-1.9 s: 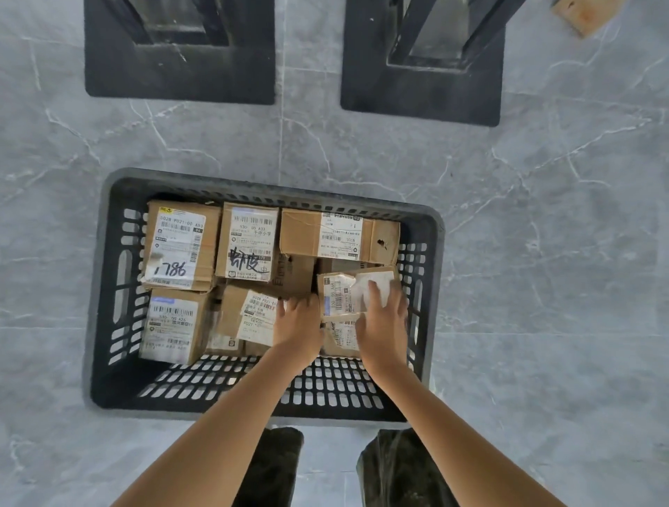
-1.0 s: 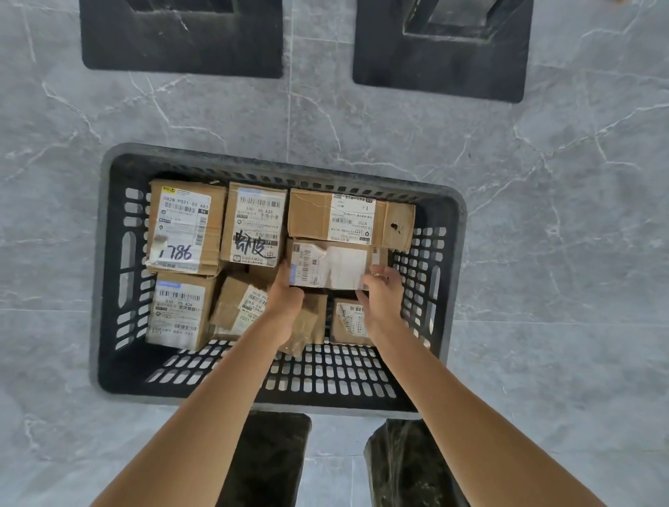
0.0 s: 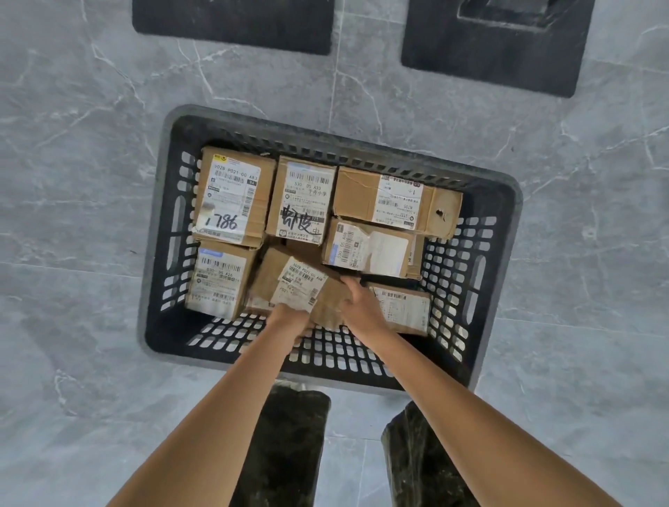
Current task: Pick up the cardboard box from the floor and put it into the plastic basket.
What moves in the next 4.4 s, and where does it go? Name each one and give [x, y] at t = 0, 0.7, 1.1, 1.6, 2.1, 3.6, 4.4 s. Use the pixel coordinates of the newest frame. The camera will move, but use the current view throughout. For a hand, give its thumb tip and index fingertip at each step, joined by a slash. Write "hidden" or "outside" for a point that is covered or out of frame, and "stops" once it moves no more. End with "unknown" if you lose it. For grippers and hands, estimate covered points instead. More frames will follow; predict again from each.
oblong taped cardboard box with label: [300, 289] [301, 300] [323, 297] [294, 309] [295, 309] hidden hidden
left hand: [308, 312]/[302, 313] [277, 299]/[298, 264] [289, 298]/[310, 268] [260, 301]/[258, 270] [256, 309]/[223, 277] unknown
right hand: [342, 298]/[341, 272] [337, 314]/[344, 284] [375, 309]/[371, 285] [344, 325]/[338, 292] [359, 319]/[364, 293] unknown

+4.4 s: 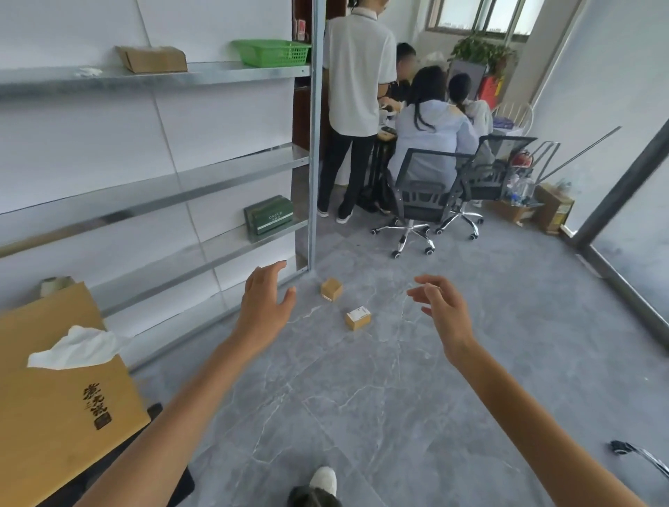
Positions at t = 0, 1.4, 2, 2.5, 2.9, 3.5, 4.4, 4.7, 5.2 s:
flat cardboard box with large white label: [358, 318] [358, 318] [361, 294] [361, 157] [349, 97] [297, 127] [285, 272] [170, 458] outside
left hand: [292, 286]/[284, 262] [346, 294]/[343, 297] [353, 292]/[350, 288] [354, 159]/[350, 152] [343, 100]/[331, 98] [307, 135]/[275, 141] [290, 309]/[267, 297] outside unknown
right hand: [426, 287]/[414, 281] [376, 285]/[374, 287] [373, 290]/[372, 290] [379, 156]/[376, 156] [370, 92]/[367, 90] [306, 122]/[316, 106] [328, 284]/[300, 241] outside/[197, 419] outside

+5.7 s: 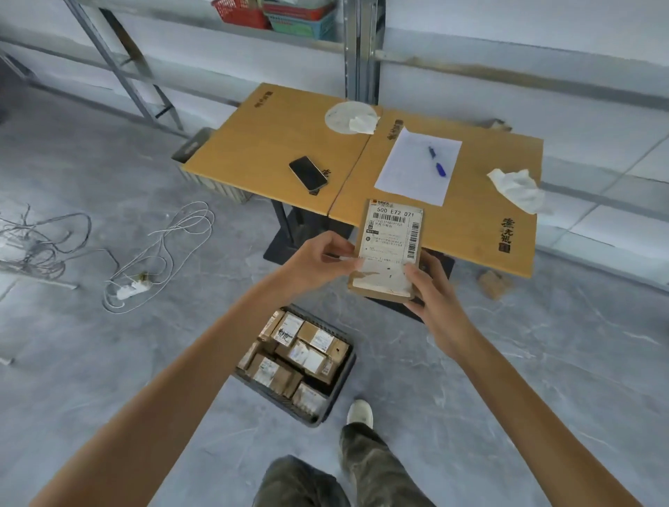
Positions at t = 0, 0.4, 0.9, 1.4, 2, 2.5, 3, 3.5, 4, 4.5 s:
small cardboard box with blue-striped white label: [307, 358] [307, 358] [307, 358] [307, 358] [307, 358] [307, 358] [307, 358] [306, 356] [319, 373] [313, 362]
flat cardboard box with large white label: [388, 250] [333, 243] [278, 280] [280, 347] [277, 350] stops
left hand: [361, 263]/[354, 254] [315, 254]/[314, 244] [267, 284]/[262, 280] [273, 350]/[273, 348] [255, 369]/[266, 352] [257, 371]/[264, 352] [256, 370]/[264, 359] [269, 362]/[284, 337] [267, 363]/[283, 338] [283, 369]/[285, 335]
right hand: [403, 265]/[406, 247] [347, 257]/[356, 242] [280, 289]/[295, 279] [278, 342]/[286, 340] [286, 344]/[285, 338] [275, 365]/[282, 336] [274, 365]/[280, 336] [288, 354]/[296, 339] [327, 385]/[323, 356] [321, 378]/[320, 352]

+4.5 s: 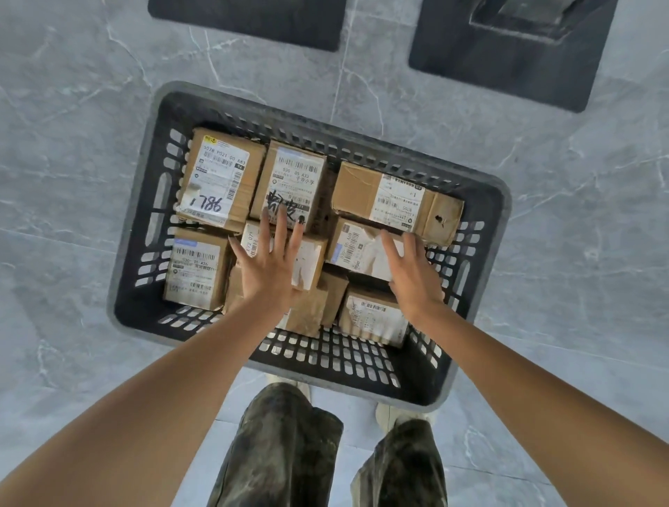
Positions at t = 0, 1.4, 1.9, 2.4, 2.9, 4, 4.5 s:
flat cardboard box with large white label: [282, 255] [293, 271] stops
left hand: [308, 289]/[291, 213] [329, 107]/[353, 98] unknown
right hand: [400, 285]/[388, 230] [562, 126]/[507, 116] unknown

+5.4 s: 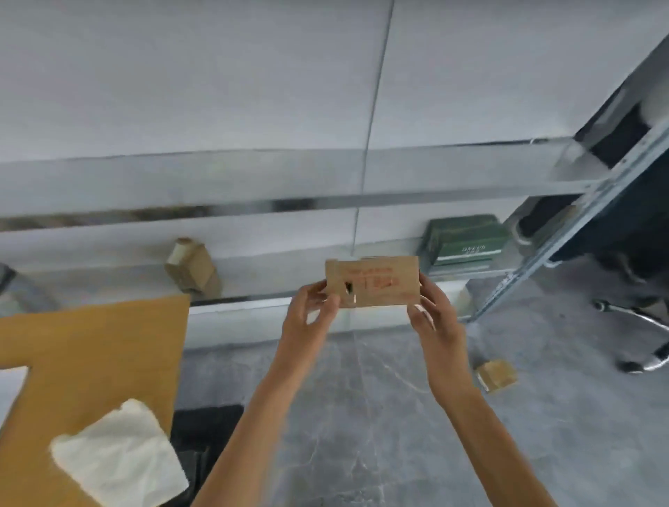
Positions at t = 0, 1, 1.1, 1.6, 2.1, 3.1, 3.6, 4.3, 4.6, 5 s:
square cardboard box with red print and label: [372, 281] hidden hidden hidden hidden hidden outside outside outside hidden

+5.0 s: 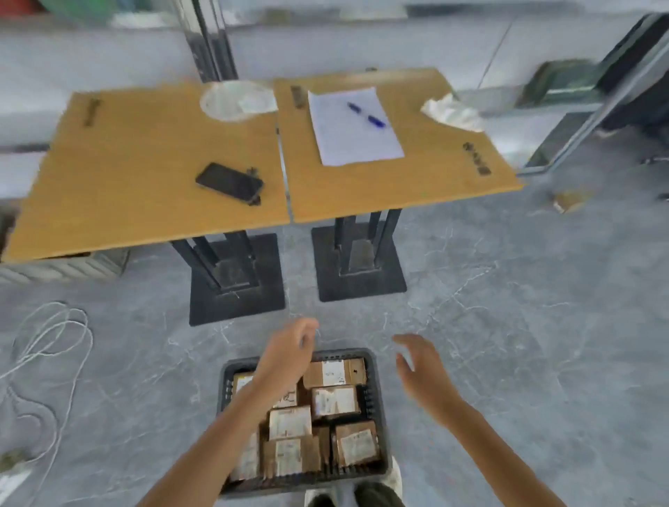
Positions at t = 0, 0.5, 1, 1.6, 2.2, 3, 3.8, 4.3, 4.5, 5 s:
small cardboard box with handwritten number: [569, 201] [569, 201] [569, 201] [569, 201] [569, 201] [569, 201] [628, 153] outside outside outside
left hand: [314, 332]/[322, 326] outside outside outside outside [618, 154]/[598, 153] [635, 153]/[633, 142] outside outside outside
right hand: [399, 354]/[390, 337] outside outside outside outside [649, 151]/[651, 153] [637, 149]/[647, 154] outside outside outside

